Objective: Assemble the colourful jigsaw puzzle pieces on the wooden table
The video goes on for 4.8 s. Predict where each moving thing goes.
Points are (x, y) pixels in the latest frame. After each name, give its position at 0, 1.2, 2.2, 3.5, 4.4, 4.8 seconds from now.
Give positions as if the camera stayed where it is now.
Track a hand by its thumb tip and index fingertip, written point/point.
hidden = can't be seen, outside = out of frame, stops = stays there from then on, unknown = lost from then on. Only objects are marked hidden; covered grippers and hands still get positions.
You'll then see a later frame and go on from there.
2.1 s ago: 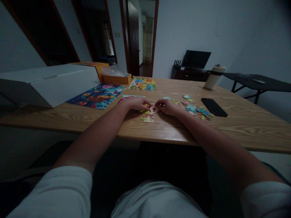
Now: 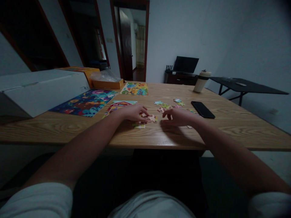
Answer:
pink and red jigsaw piece: (152, 119) (152, 119) (152, 119) (161, 122) (149, 116) (149, 114)
pale pink jigsaw piece: hidden (182, 109) (177, 107) (153, 116) (144, 113) (139, 111)
left hand: (148, 122)/(150, 117) (149, 115)/(150, 111) (158, 125)/(158, 122) (149, 119)/(154, 113) unknown
right hand: (165, 120)/(165, 118) (197, 109)/(192, 106) (176, 111)/(178, 108) (165, 126)/(162, 119) (154, 122)/(152, 116) (152, 119)/(152, 116)

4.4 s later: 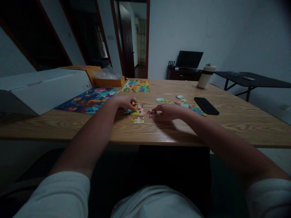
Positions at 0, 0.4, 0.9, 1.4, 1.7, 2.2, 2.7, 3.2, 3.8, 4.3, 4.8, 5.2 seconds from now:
pink and red jigsaw piece: (151, 113) (150, 111) (150, 110) (151, 109) (151, 112) (152, 107) (147, 105) (146, 106) (148, 110) stops
right hand: (155, 119)/(153, 113) (154, 116)/(153, 113) (154, 110)/(154, 112) (156, 111)/(156, 110) (152, 113)/(153, 108) (151, 107)/(153, 107) (149, 104)/(151, 102) (147, 103)/(150, 104) (152, 113)/(147, 110) (153, 114)/(152, 112) (151, 113)/(152, 113) (149, 113)/(148, 113)

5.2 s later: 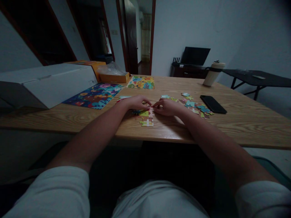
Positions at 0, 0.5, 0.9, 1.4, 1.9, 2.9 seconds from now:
pink jigsaw piece with dark patch: (174, 111) (174, 111) (174, 111) (174, 111) (172, 112) (171, 105)
left hand: (149, 109)/(151, 106) (149, 112)/(150, 112) (147, 118)/(152, 107) (149, 116)/(153, 106) (150, 111)/(150, 105) (149, 108)/(150, 104)
right hand: (154, 110)/(153, 109) (155, 108)/(154, 105) (175, 88)/(174, 87) (178, 116)/(177, 113) (178, 116)/(175, 112) (172, 109)/(171, 101)

